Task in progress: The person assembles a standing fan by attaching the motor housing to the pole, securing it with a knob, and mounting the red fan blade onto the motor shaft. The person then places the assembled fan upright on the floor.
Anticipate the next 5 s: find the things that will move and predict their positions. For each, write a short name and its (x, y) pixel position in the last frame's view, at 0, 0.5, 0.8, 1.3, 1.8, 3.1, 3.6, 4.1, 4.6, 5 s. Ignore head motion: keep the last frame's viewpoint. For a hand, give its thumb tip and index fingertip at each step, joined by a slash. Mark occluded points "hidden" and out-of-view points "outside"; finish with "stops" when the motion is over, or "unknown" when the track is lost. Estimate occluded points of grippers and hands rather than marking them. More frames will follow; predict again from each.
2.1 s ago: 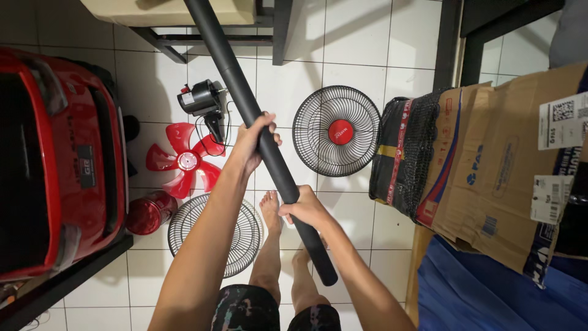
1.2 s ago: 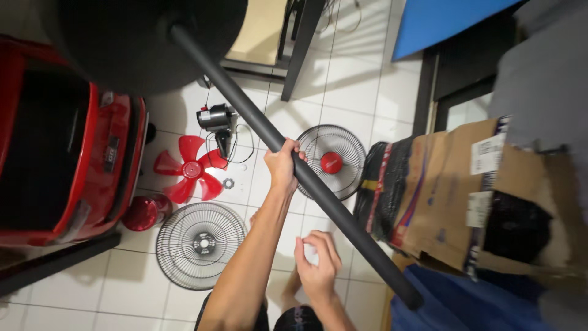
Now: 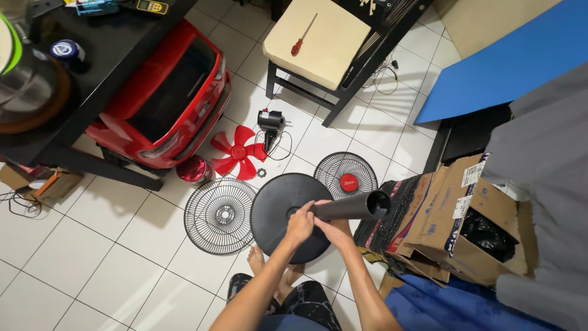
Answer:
black fan pole with round base: (320, 210) (278, 206) (221, 222) (255, 223) (324, 245) (343, 260) (338, 259) (334, 252) stops
left hand: (310, 212)/(312, 200) (269, 223)/(260, 202) (206, 227)/(193, 223) (236, 235)/(226, 217) (342, 274)/(346, 252) (373, 286)/(375, 265) (355, 274)/(355, 254) (279, 213)/(274, 207) (236, 133)/(235, 133) (237, 116)/(235, 117)
right hand: (312, 217)/(317, 205) (267, 222)/(265, 218) (221, 233)/(220, 225) (250, 239)/(247, 231) (329, 260)/(333, 247) (363, 263)/(363, 252) (352, 273)/(342, 272) (282, 217)/(280, 214) (263, 145)/(267, 145) (258, 136)/(265, 138)

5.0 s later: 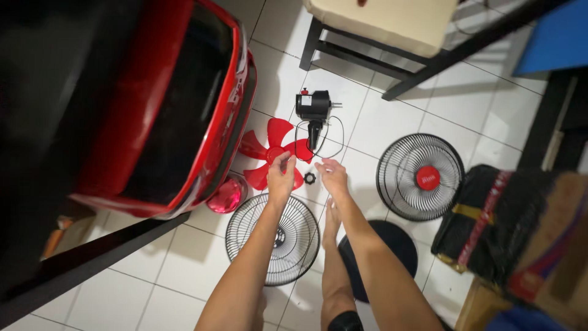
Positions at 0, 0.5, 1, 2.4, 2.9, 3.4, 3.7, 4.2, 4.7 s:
black fan motor housing: (313, 106) (313, 106) (324, 99) (305, 135) (305, 124) (286, 123) (262, 151) (227, 182) (224, 192)
left hand: (293, 157)/(287, 153) (290, 120)/(281, 120) (289, 130)/(285, 131) (287, 141)/(284, 129) (264, 194)/(258, 147) outside/(189, 277) outside/(180, 290) outside outside
right hand: (317, 164)/(324, 160) (307, 140)/(320, 135) (307, 123)/(312, 123) (319, 160)/(327, 152) (323, 205)/(336, 185) (344, 275)/(337, 245) outside (328, 281)/(328, 266) outside

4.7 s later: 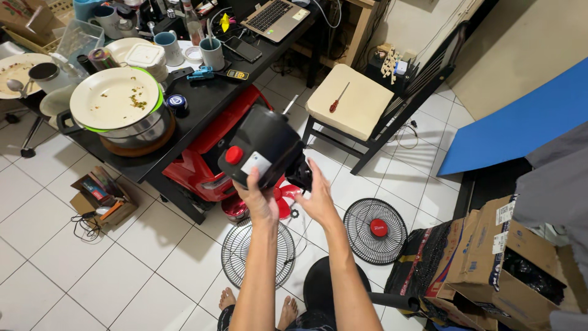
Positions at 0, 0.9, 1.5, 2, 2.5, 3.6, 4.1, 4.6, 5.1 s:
black fan pole with round base: (375, 298) (375, 298) (375, 298) (375, 298) (375, 298) (404, 279) (398, 216) (357, 169) (361, 156)
black fan motor housing: (263, 149) (339, 144) (327, 136) (319, 146) (353, 162) (336, 165) (275, 146) (220, 142) (192, 195)
left hand: (254, 171)/(238, 161) (311, 173)/(315, 155) (292, 174)/(307, 151) (295, 171)/(298, 155) (332, 189)/(334, 174) (330, 191)/(332, 181) (270, 174)/(287, 161) (223, 172)/(237, 156) (216, 223)/(207, 200)
right hand: (295, 192)/(311, 157) (322, 186)/(322, 177) (322, 189)/(323, 165) (326, 193)/(331, 173) (391, 237)/(394, 228) (388, 284)/(396, 273) (391, 231)/(394, 226) (328, 185)/(334, 184) (317, 209)/(313, 205)

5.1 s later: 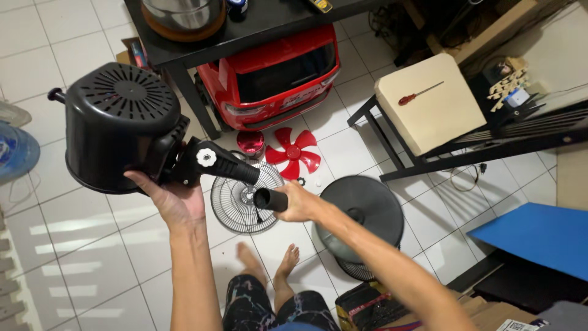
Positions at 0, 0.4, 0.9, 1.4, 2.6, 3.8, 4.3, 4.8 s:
black fan pole with round base: (335, 211) (368, 155) (408, 91) (431, 91) (394, 103) (381, 99) stops
black fan motor housing: (124, 129) (126, 96) (156, 94) (206, 117) (199, 156) (193, 159) (191, 147) (197, 143)
left hand: (126, 179)/(150, 141) (143, 153)/(159, 115) (188, 147)/(186, 102) (235, 161)/(230, 118) (237, 181)/(224, 156) (233, 181)/(223, 160) (227, 166)/(213, 156) (233, 156)/(215, 155)
right hand: (279, 213)/(279, 206) (301, 171)/(292, 162) (333, 132)/(321, 118) (356, 120)/(346, 114) (318, 132)/(324, 122) (315, 131)/(311, 126) (313, 133)/(307, 124) (308, 135)/(302, 125)

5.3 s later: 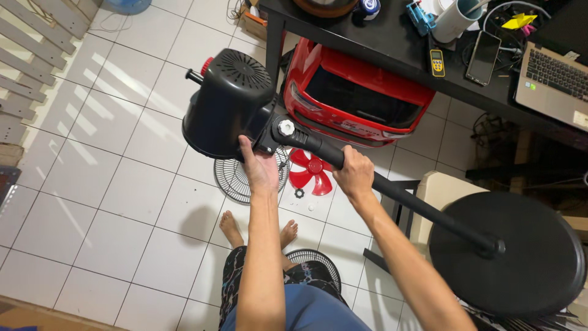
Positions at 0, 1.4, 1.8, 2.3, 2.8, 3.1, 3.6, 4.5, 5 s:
black fan motor housing: (230, 106) (230, 121) (231, 122) (229, 126) stops
left hand: (240, 140)/(254, 123) (240, 155)/(246, 138) (241, 158)/(252, 141) (237, 161)/(255, 146) (233, 162)/(243, 141) (230, 162)/(242, 140) (231, 162)/(242, 139) (234, 164)/(247, 140) (235, 166)/(242, 138)
right hand: (336, 160)/(343, 156) (324, 181)/(332, 165) (323, 178)/(330, 168) (324, 181)/(331, 176) (338, 189)/(352, 173) (357, 194)/(363, 186) (353, 195)/(362, 184) (347, 185)/(358, 177) (353, 187)/(355, 179)

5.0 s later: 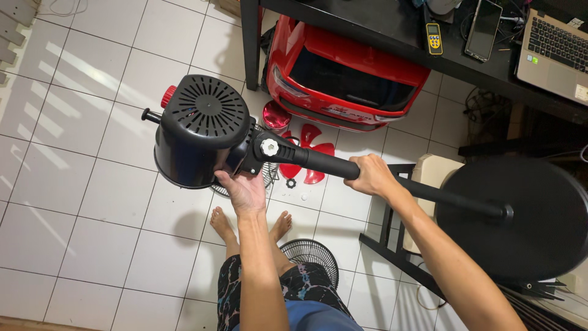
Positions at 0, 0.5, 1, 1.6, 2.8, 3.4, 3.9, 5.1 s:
black fan pole with round base: (421, 190) (426, 195) (417, 197) (417, 204) (415, 198) (420, 195) (417, 192) (425, 192)
black fan motor housing: (202, 131) (202, 129) (204, 130) (208, 129) (212, 135) (211, 139) stops
left hand: (218, 178)/(225, 141) (218, 177)/(225, 140) (216, 181)/(226, 148) (219, 175)/(231, 146) (220, 183)/(237, 142) (219, 187)/(235, 145) (212, 184)/(242, 142) (219, 178)/(244, 139)
right hand: (350, 181)/(351, 172) (340, 184)/(343, 166) (336, 180)/(341, 172) (326, 183)/(334, 169) (325, 182)/(335, 170) (329, 186)/(333, 169) (331, 183)/(332, 172) (337, 187)/(338, 180)

